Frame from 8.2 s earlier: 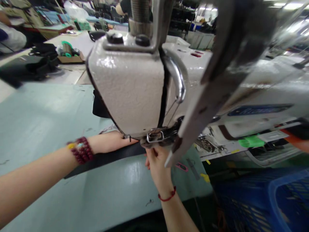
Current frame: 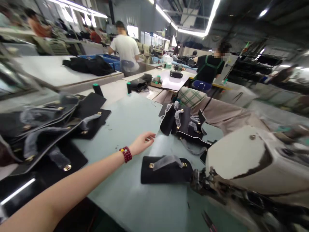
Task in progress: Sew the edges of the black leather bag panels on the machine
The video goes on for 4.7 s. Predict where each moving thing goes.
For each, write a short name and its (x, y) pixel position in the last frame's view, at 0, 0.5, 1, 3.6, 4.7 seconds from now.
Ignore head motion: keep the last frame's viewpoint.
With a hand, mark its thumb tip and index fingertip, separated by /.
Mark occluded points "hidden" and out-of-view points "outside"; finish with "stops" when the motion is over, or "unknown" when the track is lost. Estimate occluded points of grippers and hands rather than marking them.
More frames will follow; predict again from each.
black leather panel with wrapped handle: (92, 124) (88, 122) (127, 194) (186, 164) (186, 163)
left hand: (152, 140)/(155, 136) (96, 125)/(93, 122) (136, 152)/(149, 160) (194, 182)/(188, 193) (196, 178)/(189, 187)

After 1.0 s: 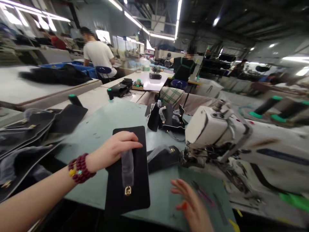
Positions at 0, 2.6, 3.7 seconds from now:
black leather panel with wrapped handle: (128, 169) (172, 147) (172, 146)
left hand: (129, 144)/(142, 149) (181, 159)/(178, 169) (182, 155)/(178, 164)
right hand: (184, 200)/(175, 183) (189, 164)/(182, 169) (181, 165)/(177, 172)

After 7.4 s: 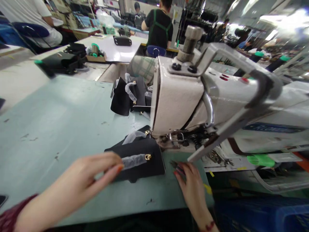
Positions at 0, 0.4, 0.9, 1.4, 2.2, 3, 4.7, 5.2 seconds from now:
black leather panel with wrapped handle: (134, 137) (122, 120) (94, 122) hidden hidden hidden hidden hidden
black leather panel with wrapped handle: (135, 160) (135, 160) (135, 160) (135, 160) (119, 158) (121, 153) (121, 152) (126, 147)
pink thread snips: (179, 169) (183, 174) (135, 149) (176, 181) (182, 171) stops
left hand: (121, 156)/(125, 154) (118, 121)/(117, 125) (74, 139)/(78, 139) (136, 88)/(138, 85) (144, 158)/(149, 142) (145, 150)/(147, 141) (151, 149)/(151, 141) unknown
right hand: (177, 168)/(175, 165) (181, 177)/(177, 174) (138, 142)/(135, 150) (179, 184)/(172, 181) (156, 157)/(154, 170) (157, 151)/(155, 160) (155, 157)/(153, 170) (157, 152)/(154, 165)

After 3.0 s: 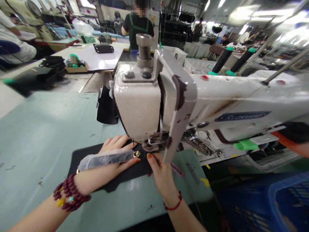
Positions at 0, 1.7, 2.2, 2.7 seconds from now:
black leather panel with wrapped handle: (111, 164) (111, 163) (116, 157) (118, 155)
left hand: (136, 157)/(138, 147) (142, 154)/(142, 146) unknown
right hand: (149, 154)/(149, 164) (148, 162)/(148, 174) (148, 156)/(148, 170) (148, 150)/(149, 166)

